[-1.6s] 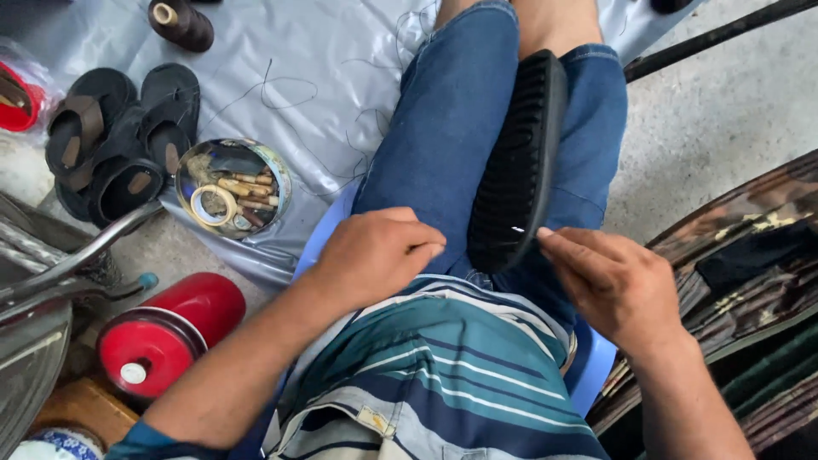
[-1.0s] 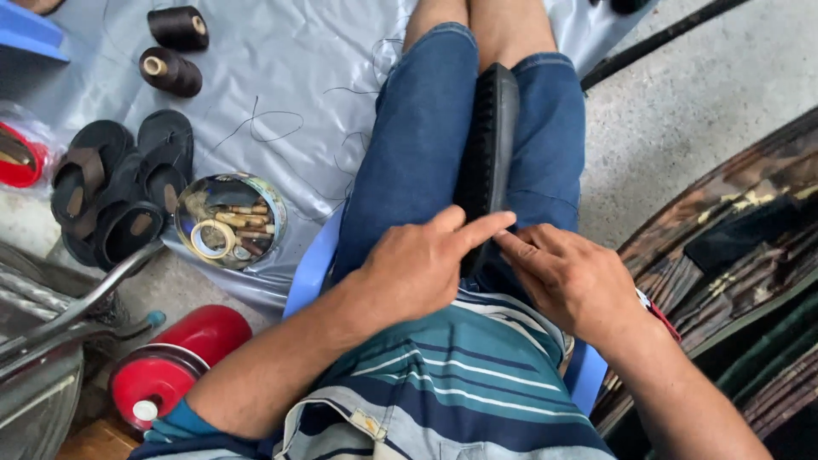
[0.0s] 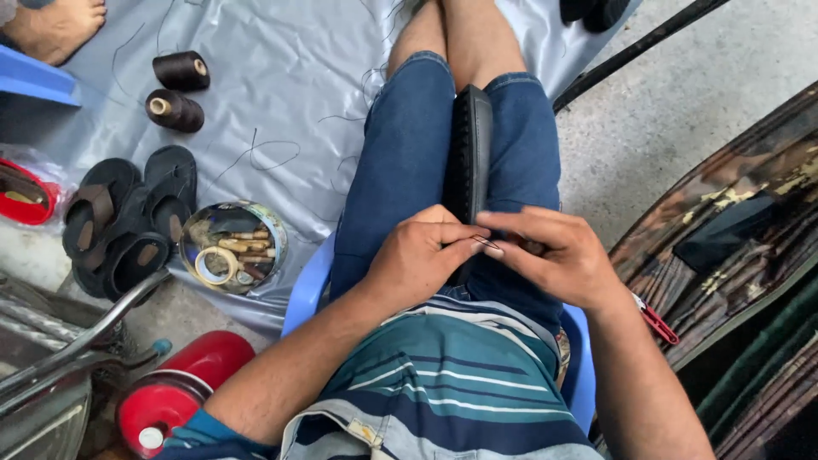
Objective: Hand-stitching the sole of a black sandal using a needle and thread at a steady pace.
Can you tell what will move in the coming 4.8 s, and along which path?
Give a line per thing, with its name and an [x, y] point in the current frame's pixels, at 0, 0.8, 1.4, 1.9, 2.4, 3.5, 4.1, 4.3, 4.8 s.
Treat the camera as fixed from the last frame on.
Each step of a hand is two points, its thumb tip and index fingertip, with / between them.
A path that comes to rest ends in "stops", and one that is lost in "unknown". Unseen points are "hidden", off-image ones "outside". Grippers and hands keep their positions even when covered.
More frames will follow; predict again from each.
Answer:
black sandal with ridged sole: [469, 179] [468, 178] [467, 199] [465, 204] [474, 208] [471, 203] [460, 196] [463, 207] [455, 213]
metal stitching needle: [491, 244] [523, 252] [509, 263] [497, 272] [515, 295] [476, 277] [468, 272] [466, 279] [454, 282]
dark stitching thread: [482, 239] hidden hidden [425, 370] hidden hidden hidden hidden [431, 279]
left hand: [480, 243]/[486, 231] [465, 245]/[469, 238] [422, 302]/[453, 276] [417, 419]/[437, 435] [438, 294]/[457, 270] [460, 303]/[453, 284] [459, 300]/[467, 288] [418, 302]/[434, 295] [425, 284]/[430, 257]
right hand: [486, 249]/[481, 215] [505, 252]/[499, 267] [664, 250]/[641, 230] [481, 272]/[473, 265] [498, 289]/[487, 280] [517, 306]/[477, 270] [491, 286]/[476, 274] [499, 303]/[481, 292] [494, 300]/[458, 284]

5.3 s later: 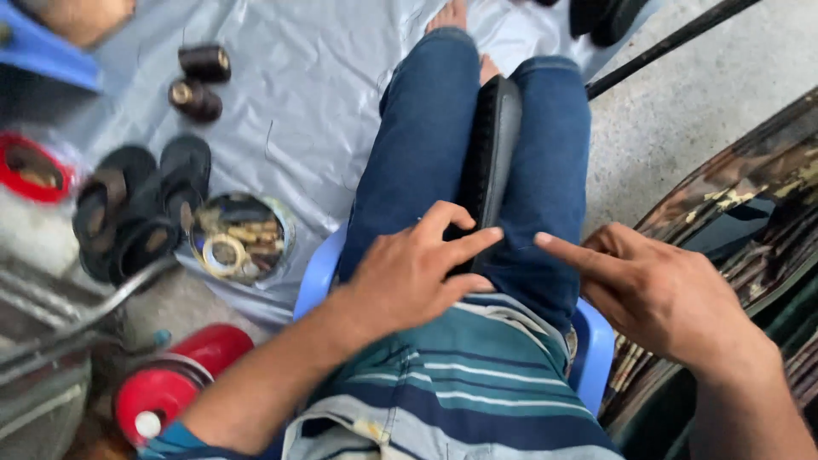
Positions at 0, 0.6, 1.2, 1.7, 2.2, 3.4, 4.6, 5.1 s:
metal stitching needle: [495, 255] [525, 261] [517, 267] [521, 246] [510, 250] [483, 239] [486, 254] [483, 247]
dark stitching thread: [464, 258] [485, 269] hidden hidden [423, 250] hidden [466, 260] [466, 245]
left hand: [487, 285]/[496, 230] [469, 281]/[472, 276] [446, 270]/[467, 232] [481, 302]/[474, 234] [348, 190]/[339, 187] [480, 263]/[483, 243] [443, 266]/[456, 263] [453, 257]/[462, 229]
right hand: [589, 282]/[542, 233] [514, 257]/[520, 258] [524, 282]/[519, 235] [509, 245]/[501, 238] [542, 270]/[505, 234] [500, 252]/[493, 245] [521, 274]/[503, 263] [516, 267]/[493, 249]

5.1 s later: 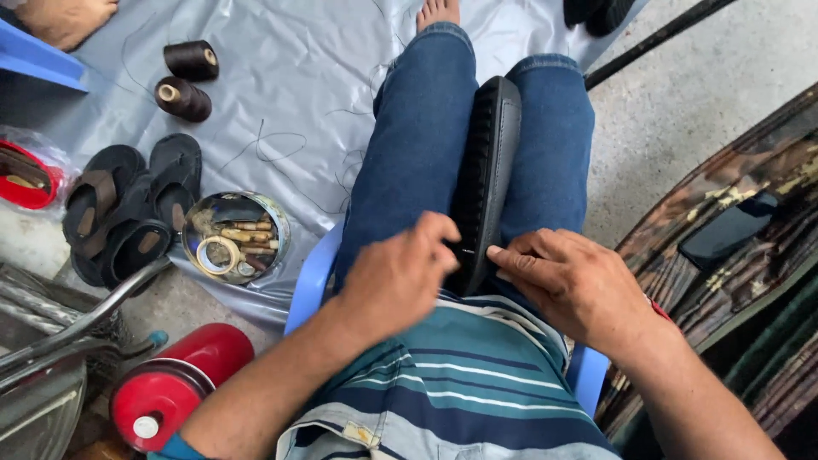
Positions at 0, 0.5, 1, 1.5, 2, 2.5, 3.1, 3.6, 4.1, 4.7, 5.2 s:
metal stitching needle: [476, 252] [473, 253] [493, 253] [516, 254] [540, 255] [489, 266] [515, 276] [511, 249] [509, 225] [489, 245] [492, 244]
dark stitching thread: [459, 250] [479, 252] [502, 253] [528, 254] [504, 247] hidden hidden hidden [414, 247] hidden hidden
left hand: [445, 262]/[454, 234] [455, 275]/[483, 229] [499, 299]/[505, 234] [513, 265]/[526, 244] [492, 256]/[504, 236] [464, 287]/[476, 283] [429, 269]/[452, 246] [470, 303]/[460, 233] [310, 181]/[336, 226] [475, 274]/[467, 249] [476, 273]/[478, 250]
right hand: [510, 272]/[486, 254] [508, 275]/[482, 251] [586, 289]/[539, 235] [589, 286]/[536, 244] [515, 258]/[509, 240] [488, 284]/[497, 270] [504, 276]/[494, 265] [497, 252]/[495, 241] [545, 264]/[517, 223] [537, 263]/[491, 240] [530, 263]/[497, 239]

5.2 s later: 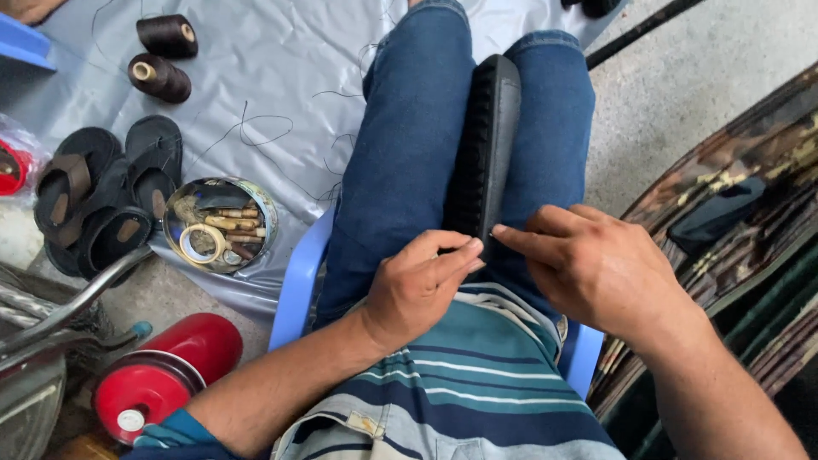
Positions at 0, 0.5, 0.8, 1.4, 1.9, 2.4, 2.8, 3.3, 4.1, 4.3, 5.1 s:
black sandal with ridged sole: [483, 160] [481, 156] [485, 178] [490, 173] [497, 164] [502, 171] [499, 180] [495, 184] [490, 180] [487, 184] [476, 187]
metal stitching needle: [492, 235] [473, 233] [480, 244] hidden hidden [566, 250] hidden hidden [518, 243] [519, 250] [506, 248]
dark stitching thread: hidden hidden [443, 260] [493, 242] [541, 225] [514, 247] [489, 249] [462, 252] hidden hidden hidden
left hand: [476, 265]/[479, 241] [470, 260]/[478, 238] [376, 269]/[385, 276] [443, 268]/[500, 227] [515, 273]/[508, 232] [510, 252]/[519, 243] [489, 243]/[495, 236] [469, 292]/[470, 291] [469, 329]/[475, 253] [452, 261]/[466, 237] [447, 292]/[445, 229]
right hand: [531, 255]/[498, 230] [500, 256]/[487, 241] [513, 270]/[496, 242] [523, 274]/[495, 238] [614, 262]/[577, 205] [516, 259]/[513, 239] [533, 253]/[518, 222] [558, 261]/[549, 250] [502, 243]/[502, 233] [502, 247]/[502, 241] [506, 290]/[507, 281]

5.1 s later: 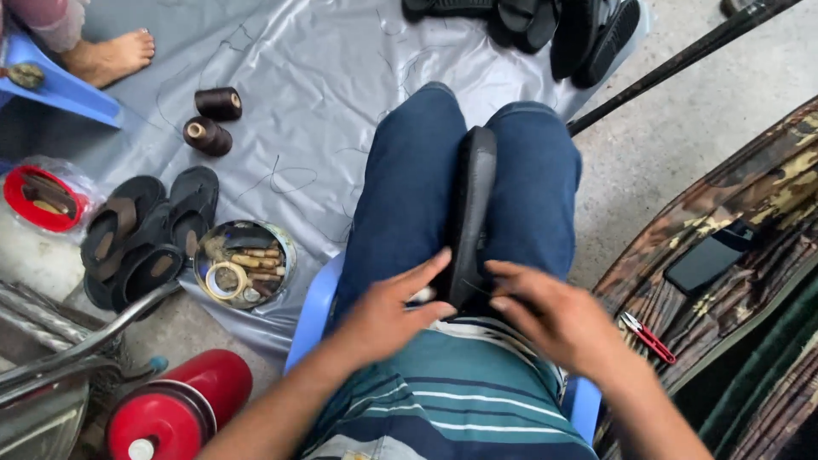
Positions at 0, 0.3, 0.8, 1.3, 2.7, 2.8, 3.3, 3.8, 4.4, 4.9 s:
black sandal with ridged sole: [472, 217] [473, 213] [476, 206] [478, 208] [483, 211] [482, 205] [486, 204] [484, 204] [482, 212] [483, 213]
metal stitching needle: [498, 268] [493, 267] [475, 269] [476, 272] [476, 270] [486, 270] [536, 269] [503, 283] [517, 286] [517, 263]
dark stitching thread: hidden hidden hidden hidden [466, 271] [475, 270] [527, 268] [495, 270] [461, 273] [435, 269]
left hand: [448, 311]/[446, 254] [345, 223]/[331, 205] [464, 293]/[457, 270] [463, 296]/[455, 274] [461, 280]/[464, 252] [461, 288]/[488, 252] [512, 302]/[517, 255] [466, 295]/[477, 292] [441, 279]/[458, 255] [460, 291]/[472, 256]
right hand: [499, 305]/[500, 298] [530, 294]/[497, 257] [516, 288]/[478, 265] [518, 291]/[478, 266] [501, 293]/[489, 268] [502, 289]/[487, 265] [584, 308]/[548, 257] [502, 294]/[509, 288] [517, 294]/[511, 273] [501, 262]/[499, 257]

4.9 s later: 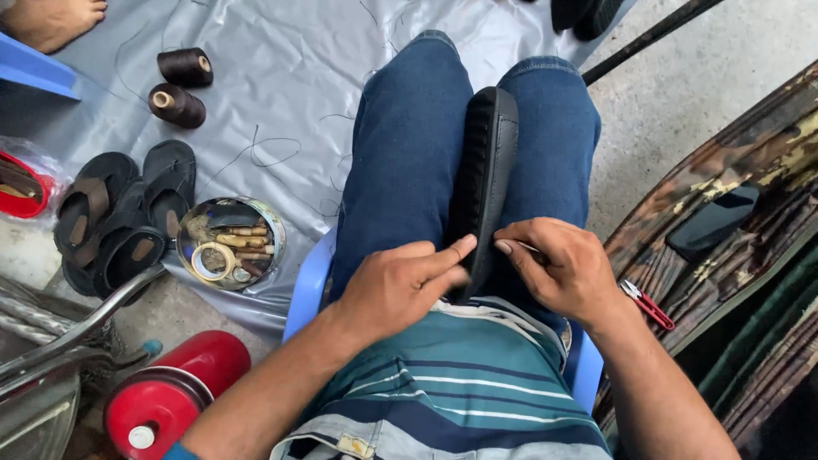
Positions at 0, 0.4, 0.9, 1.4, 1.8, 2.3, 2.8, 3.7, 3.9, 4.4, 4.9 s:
black sandal with ridged sole: [483, 192] [479, 191] [482, 183] [482, 179] [480, 175] [481, 182] [476, 182] [480, 184] [481, 186] [483, 189] [486, 190]
metal stitching needle: [521, 245] [501, 249] [489, 246] [487, 248] [481, 244] [476, 249] [477, 250] [472, 245] [471, 244] hidden hidden
dark stitching thread: [432, 253] [412, 250] hidden hidden hidden hidden hidden hidden [462, 244] [518, 245] hidden
left hand: [459, 277]/[471, 239] [332, 189]/[335, 211] [475, 275]/[464, 249] [475, 273]/[472, 252] [471, 269]/[471, 250] [479, 279]/[467, 256] [469, 280]/[457, 255] [459, 264]/[476, 261] [448, 260]/[471, 234] [475, 280]/[492, 226] [478, 248]/[484, 245]
right hand: [503, 245]/[501, 239] [542, 271]/[502, 240] [534, 265]/[490, 241] [527, 278]/[493, 242] [507, 259]/[489, 246] [515, 271]/[489, 245] [514, 270]/[480, 243] [501, 273]/[486, 245] [501, 271]/[485, 240] [587, 281]/[550, 227] [513, 262]/[497, 256]

